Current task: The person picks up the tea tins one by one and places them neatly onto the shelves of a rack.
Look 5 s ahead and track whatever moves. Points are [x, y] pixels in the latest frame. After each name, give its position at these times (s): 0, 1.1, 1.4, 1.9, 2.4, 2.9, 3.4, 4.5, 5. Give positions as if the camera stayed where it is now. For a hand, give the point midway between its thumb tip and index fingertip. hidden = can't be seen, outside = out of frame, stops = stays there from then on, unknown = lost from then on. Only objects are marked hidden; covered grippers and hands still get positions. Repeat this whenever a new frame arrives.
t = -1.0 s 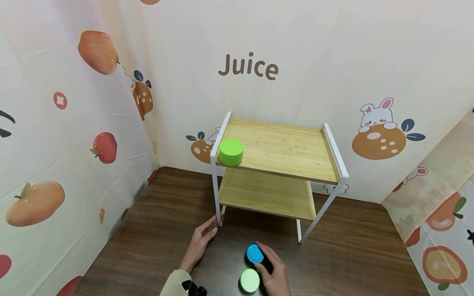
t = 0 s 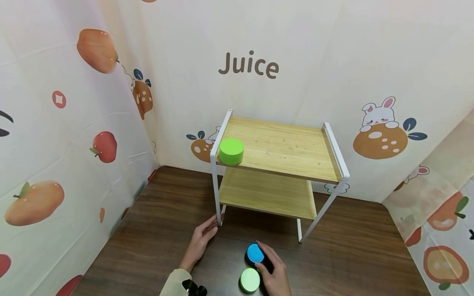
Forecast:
blue round tea tin: [255, 254] [255, 253] [255, 254] [256, 253] [256, 252] [256, 250] [256, 247] [261, 236] [261, 232]
right hand: [256, 253] [256, 252] [256, 253] [257, 252] [256, 251] [256, 248] [256, 246] [262, 236] [262, 232]

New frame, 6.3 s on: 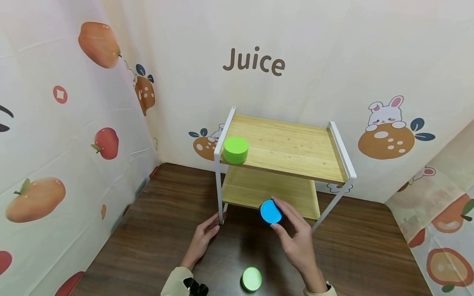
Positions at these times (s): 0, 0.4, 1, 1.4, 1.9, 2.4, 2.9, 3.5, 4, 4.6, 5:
blue round tea tin: [270, 212] [273, 204] [279, 192] [282, 184] [283, 165] [283, 157] stops
right hand: [273, 213] [276, 205] [281, 192] [283, 182] [284, 165] [285, 155] [287, 152] [290, 154] [292, 166] [293, 211] [279, 243]

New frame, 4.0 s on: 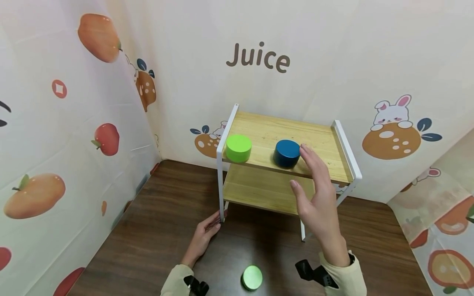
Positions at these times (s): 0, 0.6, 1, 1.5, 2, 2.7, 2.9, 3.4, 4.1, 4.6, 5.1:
right hand: [297, 166] [297, 212] [281, 242] [270, 259] [263, 270] [258, 273] [258, 273] [258, 272] [258, 273] [253, 277] [253, 278]

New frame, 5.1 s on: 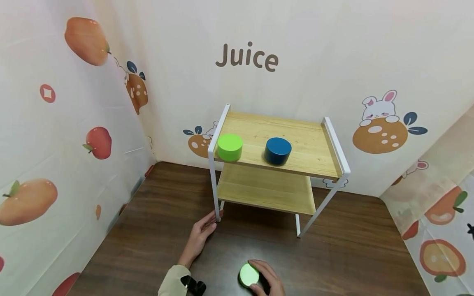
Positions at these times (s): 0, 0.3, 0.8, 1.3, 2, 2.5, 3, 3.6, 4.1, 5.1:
green round tea tin: [249, 275] [249, 275] [249, 276] [249, 276] [249, 276] [249, 276] [249, 275] [248, 276] [251, 272] [252, 251]
right hand: [249, 276] [249, 275] [249, 275] [249, 276] [249, 276] [248, 276] [248, 276] [247, 279] [249, 273] [252, 252]

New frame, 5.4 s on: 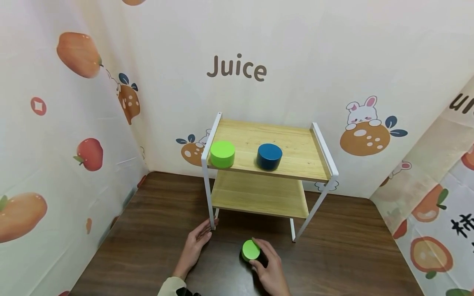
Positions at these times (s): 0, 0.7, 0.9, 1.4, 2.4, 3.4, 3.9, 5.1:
green round tea tin: [250, 251] [259, 235] [260, 232] [266, 225] [299, 189] [306, 164] stops
right hand: [251, 252] [259, 236] [260, 234] [266, 226] [302, 188] [309, 164] [309, 159] [299, 234]

